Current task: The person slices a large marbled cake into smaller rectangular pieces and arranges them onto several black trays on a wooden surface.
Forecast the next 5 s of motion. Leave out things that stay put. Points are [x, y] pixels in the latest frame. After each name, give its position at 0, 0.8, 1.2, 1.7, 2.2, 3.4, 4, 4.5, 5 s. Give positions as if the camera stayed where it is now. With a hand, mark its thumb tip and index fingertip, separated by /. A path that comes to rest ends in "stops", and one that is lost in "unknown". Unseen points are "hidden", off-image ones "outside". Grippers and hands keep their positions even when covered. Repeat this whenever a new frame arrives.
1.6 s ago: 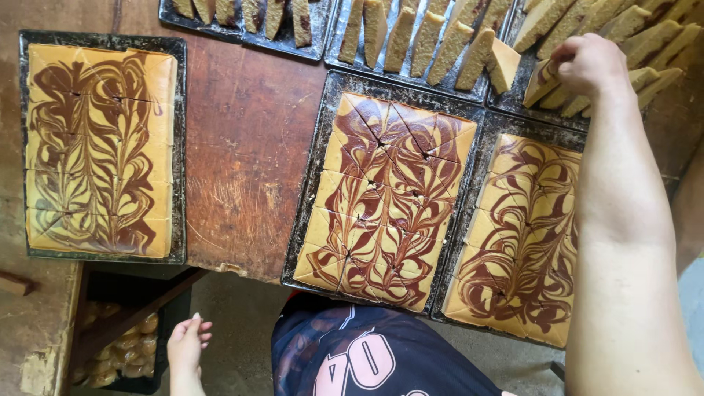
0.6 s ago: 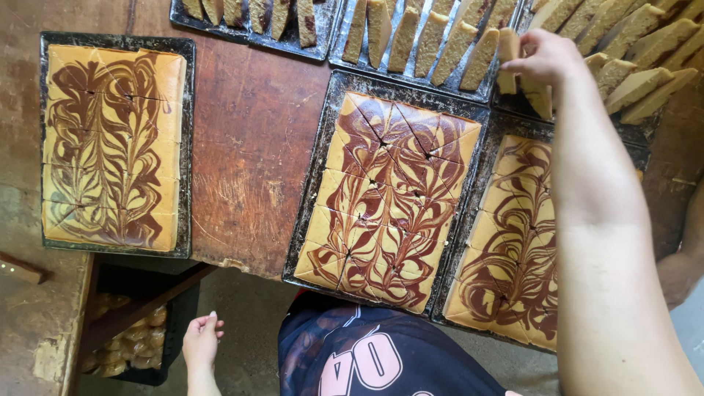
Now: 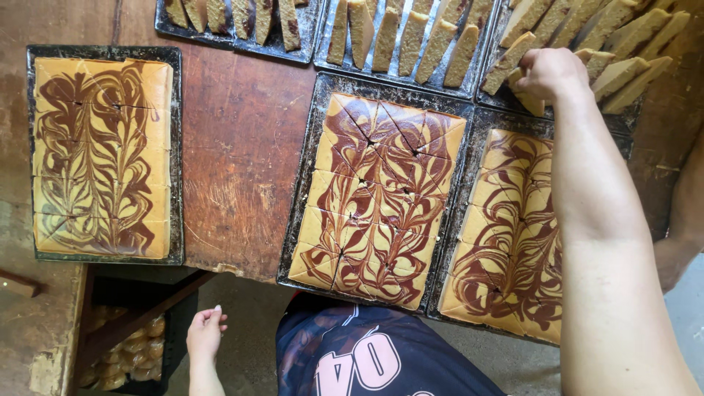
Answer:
black tray of marbled cake: [106, 155] [106, 155] [106, 155] [106, 155] [106, 155] [281, 194] [296, 190] [316, 199] [316, 199]
marbled cake slice: [528, 96] [534, 68] [534, 68] [534, 68] hidden hidden hidden hidden hidden
marbled cake slice: [548, 97] [548, 97] [556, 71] [553, 74] hidden hidden hidden hidden hidden
marbled cake slice: hidden hidden hidden hidden hidden hidden hidden [262, 124] [251, 107]
left hand: [220, 306]/[220, 310] [225, 303]/[226, 308] [227, 305]/[228, 309] [185, 316]/[187, 319] [65, 228]/[48, 220] [213, 187]/[203, 190] [228, 181]/[219, 182] [268, 120]/[269, 106] [278, 116]/[263, 98]
right hand: [520, 84]/[525, 65] [572, 55]/[582, 25] [566, 67]/[571, 47] [553, 109]/[578, 69] [306, 261]/[313, 232] [329, 317]/[332, 307] [322, 302]/[327, 297] [264, 127]/[269, 103] [272, 86]/[277, 78]

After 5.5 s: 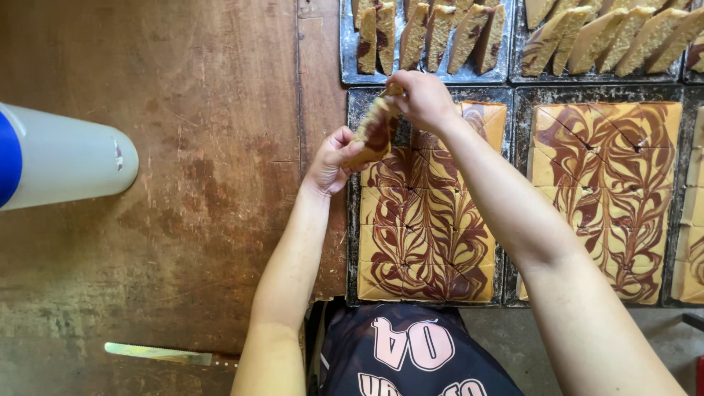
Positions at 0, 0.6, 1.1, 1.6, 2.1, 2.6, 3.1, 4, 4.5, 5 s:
marbled cake slice: [372, 134] [369, 99] [368, 114] stops
marbled cake slice: [395, 96] [390, 112] stops
marbled cake slice: hidden hidden [373, 170] [376, 164] [355, 165] [351, 155] [365, 155] stops
marbled cake slice: hidden hidden hidden hidden hidden [367, 210] [367, 210] [362, 185] [374, 191] [366, 190]
marbled cake slice: hidden hidden hidden hidden hidden hidden hidden [391, 232] [387, 230] [387, 213]
left hand: [360, 143]/[358, 139] [376, 117]/[364, 85] [363, 157]/[365, 144] [376, 174]/[360, 147] [344, 180]/[343, 166] [369, 170]/[356, 136] [348, 176]/[346, 152] [374, 194]/[354, 174] [379, 192]/[370, 167] [375, 250]/[368, 222]
right hand: [388, 97]/[391, 88] [387, 114]/[394, 88] [374, 150]/[388, 143] [396, 154]/[388, 142] [395, 159]/[393, 142] [362, 213]/[368, 192] [378, 199]/[371, 188] [397, 198]/[399, 179] [377, 239]/[386, 219] [391, 221]/[381, 203]

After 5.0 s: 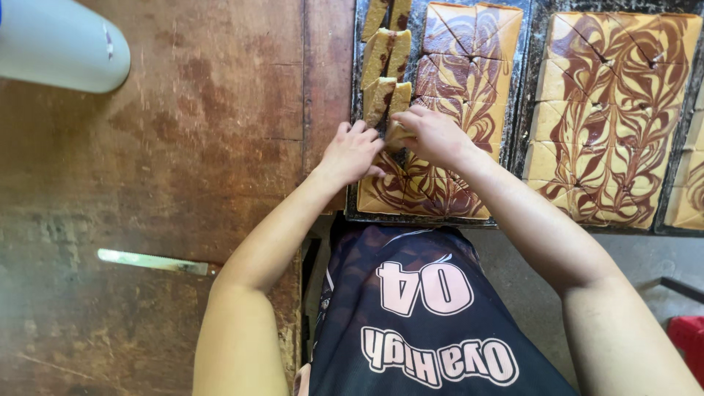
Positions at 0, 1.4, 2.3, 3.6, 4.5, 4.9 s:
marbled cake slice: [398, 134] [395, 153] stops
marbled cake slice: [367, 198] [367, 198] [367, 198] [367, 208] [382, 201] [382, 201]
marbled cake slice: [383, 205] [383, 205] [378, 205] [396, 194] [404, 202] [404, 202]
left hand: [382, 177]/[376, 146] [368, 164]/[349, 131] [378, 204]/[375, 208] [366, 202]/[375, 187] [355, 195]/[361, 161] [351, 163]/[349, 133]
right hand: [402, 144]/[392, 124] [377, 192]/[383, 169] [366, 185]/[374, 164] [401, 196]/[407, 157] [435, 137]/[440, 120] [445, 42]/[471, 12]

